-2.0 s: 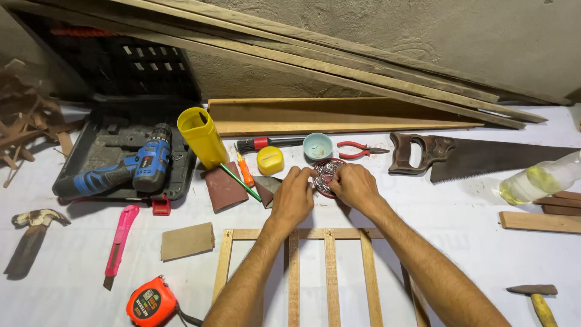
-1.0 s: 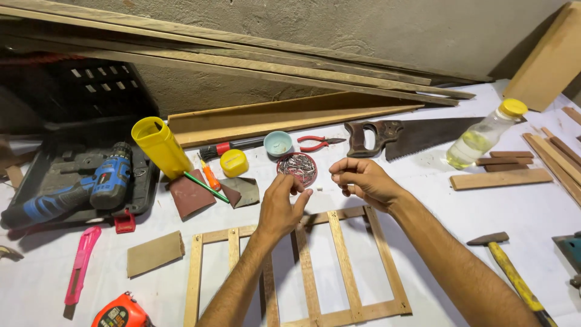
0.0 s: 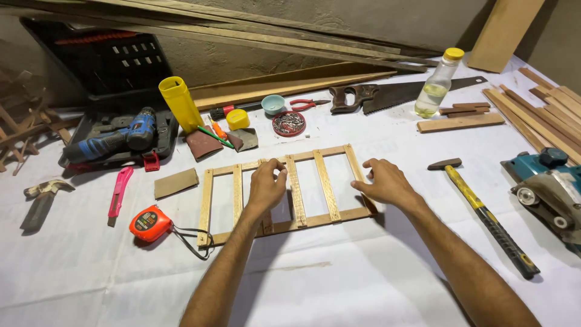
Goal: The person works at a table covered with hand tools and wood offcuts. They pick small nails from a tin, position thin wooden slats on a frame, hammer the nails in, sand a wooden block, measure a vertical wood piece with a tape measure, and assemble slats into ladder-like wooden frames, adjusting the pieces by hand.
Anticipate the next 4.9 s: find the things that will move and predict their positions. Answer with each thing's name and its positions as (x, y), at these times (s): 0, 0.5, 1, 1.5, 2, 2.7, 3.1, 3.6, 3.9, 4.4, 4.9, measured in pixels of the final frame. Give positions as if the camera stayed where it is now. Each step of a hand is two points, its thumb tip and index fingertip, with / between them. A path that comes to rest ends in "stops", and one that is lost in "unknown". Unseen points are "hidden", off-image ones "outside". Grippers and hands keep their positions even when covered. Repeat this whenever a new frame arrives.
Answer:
hammer with yellow and black handle: (479, 209) (479, 209) (479, 209) (468, 224) (474, 210) (390, 192) (395, 200) (396, 206) (392, 210) (390, 210) (395, 203)
small metal nail: hidden hidden hidden hidden hidden (332, 203) (339, 209) stops
left hand: (286, 170)/(282, 169) (294, 165)/(293, 167) (303, 157)/(301, 160) (405, 184)/(403, 184) (409, 192)/(405, 191) (330, 203)/(327, 200) (336, 209)/(333, 208) (339, 208)/(336, 208) (339, 207)/(334, 206) (340, 208)/(336, 207) (341, 212)/(337, 211)
right hand: (356, 185)/(370, 167) (361, 182)/(365, 163) (366, 178)/(377, 161) (452, 207)/(463, 189) (471, 189)/(476, 190) (371, 192)/(376, 194) (373, 200)/(377, 200) (377, 205)/(382, 209) (370, 209)/(375, 213) (369, 208)/(373, 212) (378, 197)/(380, 203)

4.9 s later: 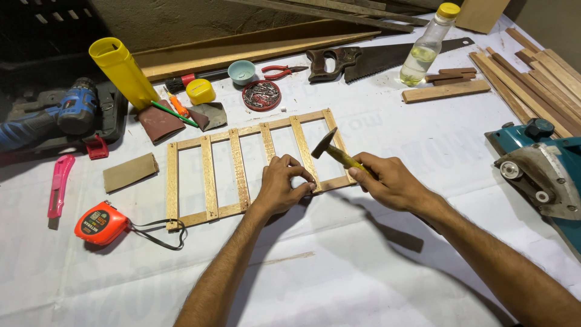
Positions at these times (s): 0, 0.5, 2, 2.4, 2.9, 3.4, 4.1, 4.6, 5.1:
hammer with yellow and black handle: (370, 174) (372, 180) (400, 171) (404, 173) (416, 174) stops
left hand: (313, 186)/(310, 185) (313, 187)/(309, 183) (316, 197)/(311, 172) (314, 196)/(310, 170) (259, 205)/(251, 186) (238, 219)/(232, 202) (168, 232)/(164, 219) (203, 215)/(201, 210) (255, 178)/(257, 172)
right hand: (352, 170)/(355, 176) (352, 178)/(347, 174) (385, 162)/(387, 161) (386, 163)/(392, 149) (294, 189)/(291, 173) (291, 186)/(294, 185) (282, 189)/(293, 188) (278, 195)/(292, 187) (276, 192)/(278, 180)

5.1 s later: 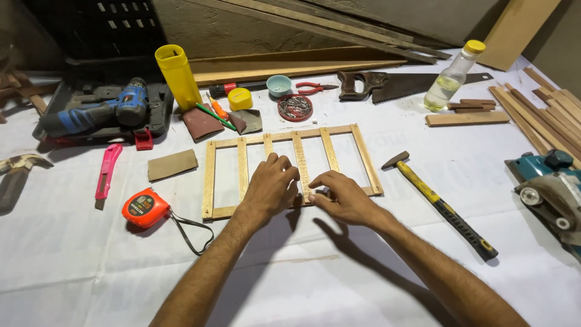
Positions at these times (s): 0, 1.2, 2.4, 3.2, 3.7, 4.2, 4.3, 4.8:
folded tan sandpaper: (172, 164) (192, 164) (369, 146) (343, 165) (342, 148) (349, 185) (350, 185) (341, 142)
left hand: (291, 185)/(293, 180) (186, 170)/(179, 166) (357, 138)/(352, 147) (341, 177)/(341, 172) (335, 157)/(338, 153) (335, 188)/(336, 190) (332, 191)/(337, 190) (322, 153)/(326, 149)
right hand: (311, 199)/(311, 189) (207, 168)/(209, 139) (392, 136)/(382, 131) (355, 179)/(346, 167) (353, 159)/(343, 149) (354, 190)/(348, 179) (359, 197)/(349, 177) (347, 154)/(338, 136)

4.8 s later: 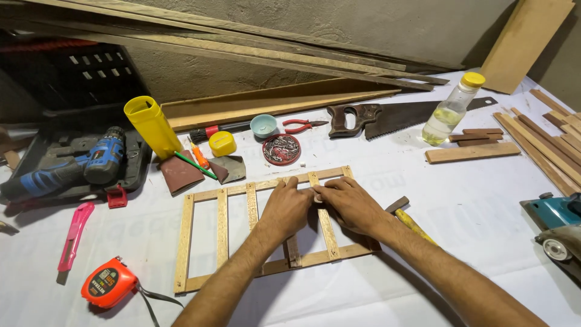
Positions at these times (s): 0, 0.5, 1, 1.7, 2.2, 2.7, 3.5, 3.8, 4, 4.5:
folded tan sandpaper: (317, 197) (322, 209) (324, 226) (321, 199) (334, 218) (388, 218) (425, 202) (440, 201) stops
left hand: (299, 207)/(303, 202) (311, 221)/(313, 212) (313, 244)/(314, 241) (307, 211)/(314, 201) (332, 242)/(327, 227) (374, 207)/(363, 198) (375, 197)/(367, 190) (341, 209)/(330, 200) (307, 218)/(295, 209) (259, 232)/(245, 229)
right hand: (326, 208)/(315, 188) (332, 223)/(320, 202) (342, 248)/(334, 236) (332, 211)/(321, 199) (353, 234)/(339, 225) (402, 200)/(395, 196) (434, 170)/(436, 170) (379, 196)/(378, 194) (353, 214)/(355, 212) (327, 228)/(335, 221)

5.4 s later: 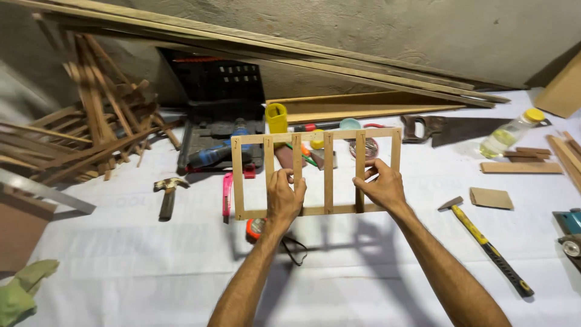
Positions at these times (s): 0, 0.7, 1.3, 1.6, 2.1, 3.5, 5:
ladder-like wooden frame: (315, 174) (223, 180) (259, 200) (235, 206) (24, 233) outside outside
left hand: (304, 179)/(293, 175) (213, 194)/(201, 195) (220, 192)/(208, 180) (199, 197)/(199, 192) outside/(1, 264) outside (200, 219)/(188, 215)
right hand: (355, 179)/(363, 166) (277, 166)/(273, 159) (297, 165)/(290, 159) (279, 159)/(277, 145) (144, 200)/(139, 184) outside (237, 210)/(234, 188)

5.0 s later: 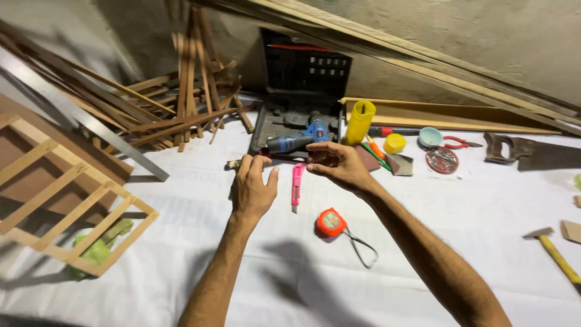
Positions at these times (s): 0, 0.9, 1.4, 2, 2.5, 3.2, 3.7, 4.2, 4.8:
left hand: (277, 169)/(268, 164) (453, 181)/(444, 170) (495, 194)/(488, 179) outside outside outside outside outside outside
right hand: (310, 167)/(307, 149) (509, 178)/(505, 163) (551, 210)/(553, 195) outside outside outside outside outside outside

